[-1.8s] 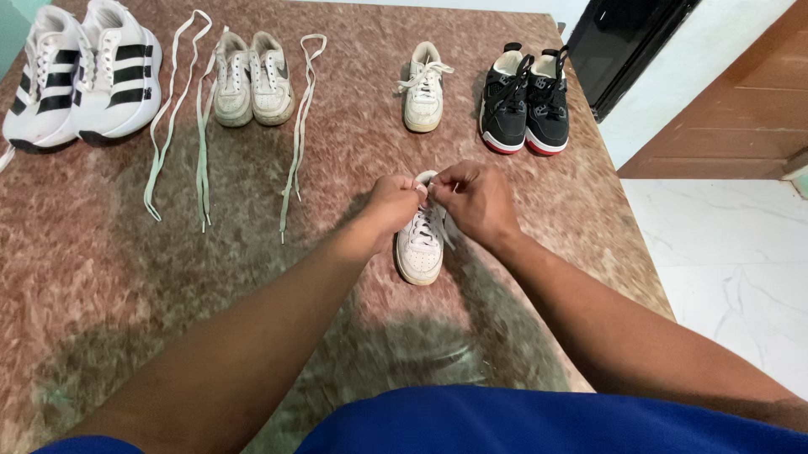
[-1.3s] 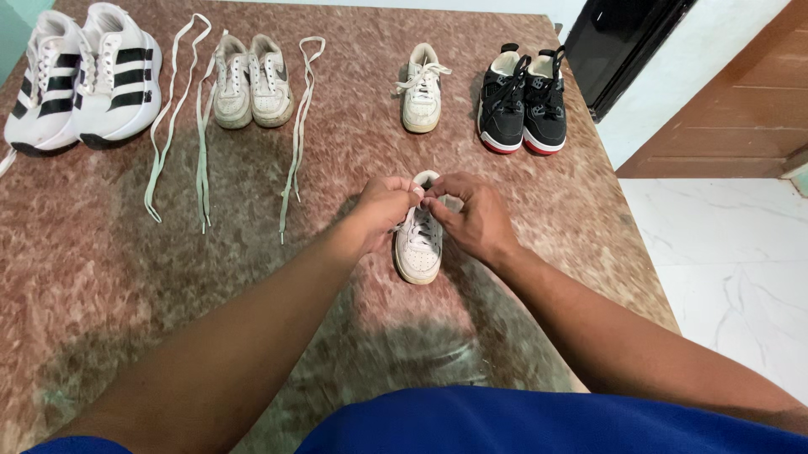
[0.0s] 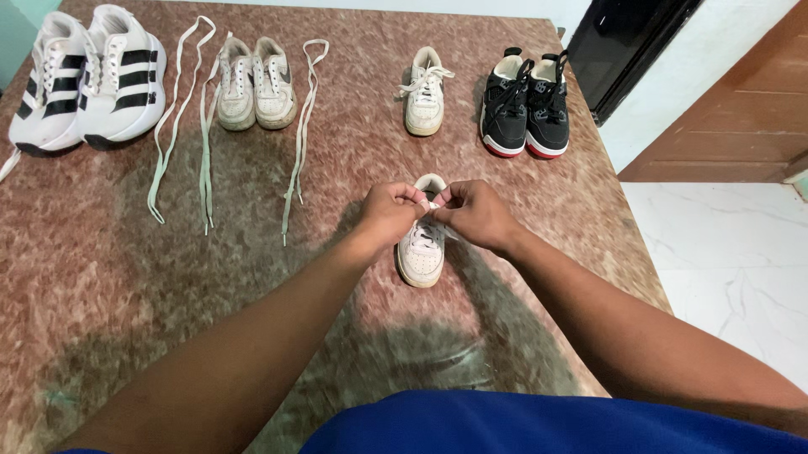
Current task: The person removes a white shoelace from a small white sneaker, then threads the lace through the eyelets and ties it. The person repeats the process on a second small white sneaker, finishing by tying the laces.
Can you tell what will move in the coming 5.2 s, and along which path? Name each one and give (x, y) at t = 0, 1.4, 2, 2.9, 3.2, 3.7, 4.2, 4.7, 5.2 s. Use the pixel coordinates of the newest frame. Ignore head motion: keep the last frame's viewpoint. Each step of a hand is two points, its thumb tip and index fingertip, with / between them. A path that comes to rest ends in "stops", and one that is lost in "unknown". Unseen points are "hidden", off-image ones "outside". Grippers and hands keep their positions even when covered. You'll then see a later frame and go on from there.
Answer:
small white sneaker with tied laces: (422, 238) (424, 233) (423, 233) (422, 224) (413, 219) (412, 196) (384, 146) (331, 116) (344, 74)
left hand: (426, 205)/(424, 203) (409, 208)/(410, 215) (410, 205)/(410, 207) (415, 197)/(416, 210) (402, 189)/(401, 202) (401, 166)/(397, 179) (376, 120)/(375, 131) (331, 100)/(334, 102) (342, 66)/(346, 69)
right hand: (434, 216)/(438, 213) (460, 211)/(461, 220) (462, 210)/(459, 210) (438, 202)/(435, 207) (428, 195)/(425, 200) (427, 168)/(422, 177) (402, 120)/(403, 128) (355, 98)/(362, 105) (368, 67)/(367, 66)

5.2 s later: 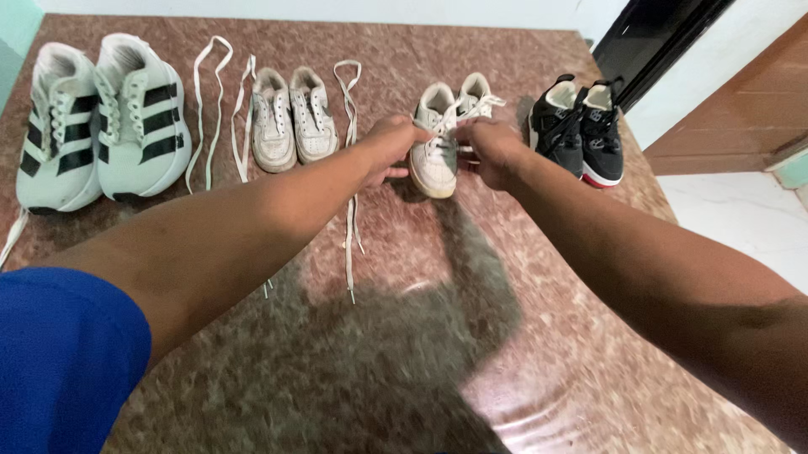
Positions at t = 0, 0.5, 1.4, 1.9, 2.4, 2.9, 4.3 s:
small white sneaker with tied laces: (434, 145) (428, 123) (433, 122) (434, 121) (434, 121) (439, 129) (439, 129)
small white sneaker with tied laces: (476, 107) (476, 107) (469, 111) (468, 114) (468, 118) (474, 122) (477, 126)
left hand: (430, 135)/(427, 132) (419, 123)/(410, 94) (427, 133)/(417, 103) (432, 141)/(427, 110) (432, 140)/(426, 109) (403, 163)/(382, 122) (289, 218)/(266, 181)
right hand: (456, 131)/(451, 127) (441, 115)/(438, 103) (459, 124)/(482, 103) (460, 134)/(482, 116) (463, 137)/(485, 119) (471, 154)/(495, 123) (357, 225)/(374, 209)

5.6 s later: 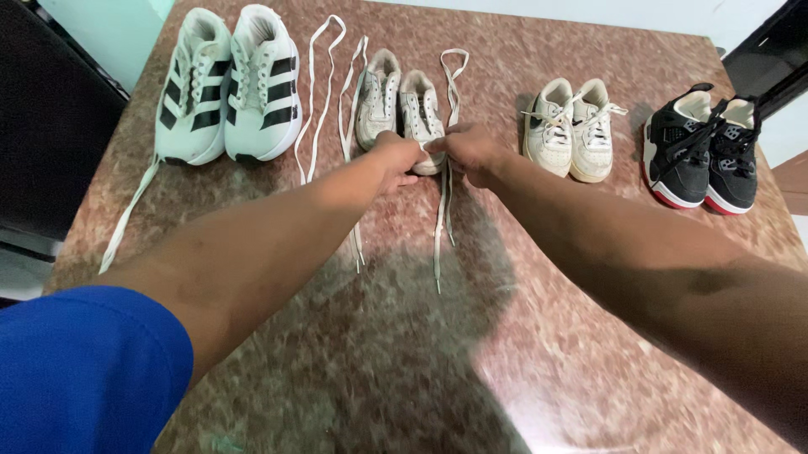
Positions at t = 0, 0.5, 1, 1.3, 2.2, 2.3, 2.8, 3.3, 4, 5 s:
small scuffed white sneaker: (422, 121) (468, 174) (548, 275) (570, 311) (614, 363) (623, 368) stops
white shoelace: (446, 187) (446, 187) (446, 187) (446, 187) (446, 187) (446, 187) (472, 202) (517, 212) (572, 230) (765, 355)
left hand: (426, 156)/(421, 149) (466, 214)/(463, 207) (531, 302)/(527, 285) (546, 325)/(541, 307) (470, 274)/(457, 273) (455, 269)/(443, 264) (473, 288)/(456, 276) (549, 261)/(544, 261) (466, 244)/(460, 243) (590, 333)/(587, 331)
right hand: (429, 147)/(434, 146) (479, 204)/(474, 191) (550, 293)/(547, 274) (564, 312)/(558, 303) (579, 306)/(584, 294) (586, 301)/(594, 286) (600, 295)/(600, 286) (557, 295)/(551, 261) (746, 228)/(727, 253) (633, 366)/(617, 353)

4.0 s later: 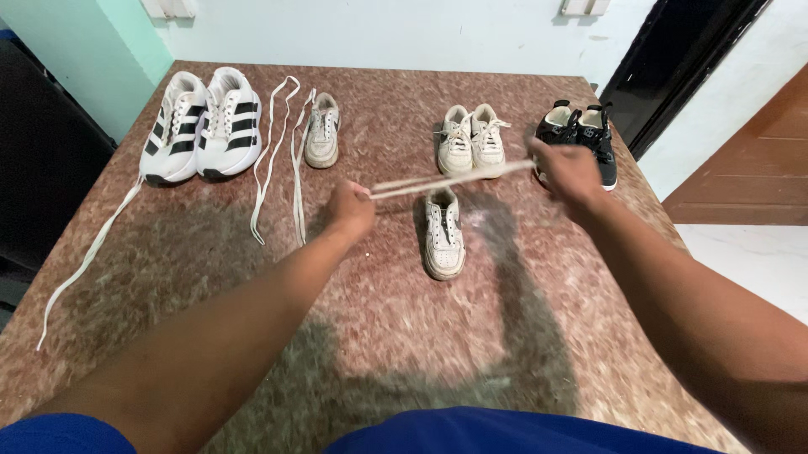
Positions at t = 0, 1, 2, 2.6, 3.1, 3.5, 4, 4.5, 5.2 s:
white shoelace: (448, 180) (590, 251) (585, 257) (582, 257) (582, 258) (579, 255) (580, 256) (575, 255) (572, 249)
left hand: (364, 192)/(362, 194) (472, 259)/(471, 259) (442, 246)/(444, 235) (446, 245)/(448, 242) (446, 245)/(448, 241) (440, 245)/(438, 237) (436, 245)/(439, 240) (433, 232)/(434, 230) (440, 249)/(437, 230)
right hand: (536, 148)/(532, 168) (484, 261)/(476, 256) (472, 242)/(475, 247) (461, 242)/(469, 246) (461, 243)/(464, 250) (460, 244)/(463, 232) (457, 241)/(443, 209) (450, 241)/(451, 223) (462, 206)/(459, 207)

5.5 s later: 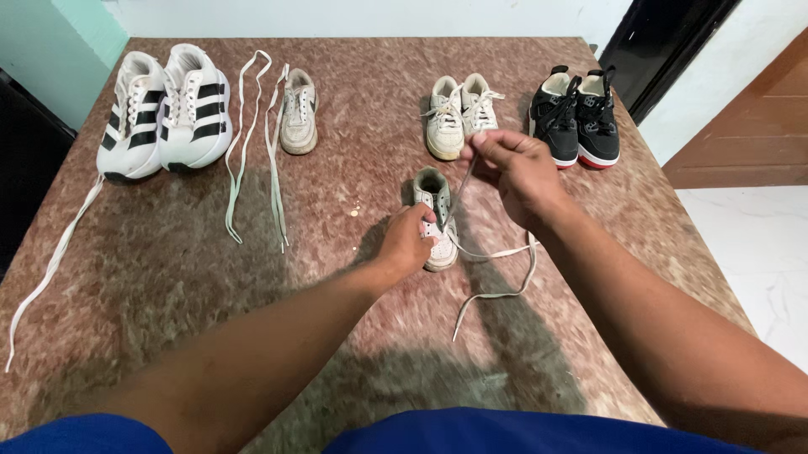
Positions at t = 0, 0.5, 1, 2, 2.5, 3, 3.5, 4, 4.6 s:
white shoelace: (520, 248) (552, 235) stops
left hand: (434, 240)/(431, 221) (433, 229)/(419, 227) (435, 220)/(416, 231) (429, 220)/(420, 231) (429, 220)/(421, 229) (423, 235)/(420, 234) (426, 233)/(422, 232) (422, 234)/(422, 231) (418, 231)/(416, 232)
right hand: (479, 146)/(470, 152) (450, 230)/(452, 223) (447, 232)/(446, 225) (448, 222)/(447, 218) (444, 232)/(440, 231) (442, 232)/(440, 226) (440, 232)/(435, 231) (442, 233)/(438, 227) (431, 221)/(438, 230)

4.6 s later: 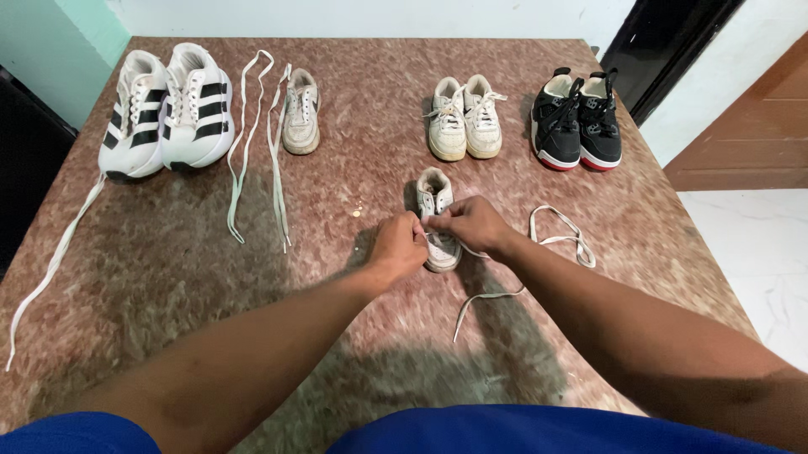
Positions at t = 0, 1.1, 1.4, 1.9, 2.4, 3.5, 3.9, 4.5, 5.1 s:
small scuffed white sneaker: (438, 221) (437, 221) (437, 222) (438, 220) (456, 211) stops
white shoelace: (554, 238) (554, 241) (550, 241) (488, 253) (419, 223) (422, 224) (433, 222) (469, 227) (466, 226)
left hand: (420, 234)/(418, 235) (421, 230)/(421, 230) (380, 236)/(380, 245) (338, 221)/(337, 223) (235, 240)/(230, 248) (253, 238)/(250, 242) (265, 242)/(261, 242) (234, 245)/(229, 247) (389, 216)/(383, 215)
right hand: (433, 225)/(440, 234) (429, 227)/(442, 230) (431, 228)/(444, 230) (433, 226)/(444, 229) (448, 215)/(463, 215) (482, 261)/(481, 261) (495, 255)/(498, 257) (745, 188)/(734, 183) (528, 207)/(531, 217)

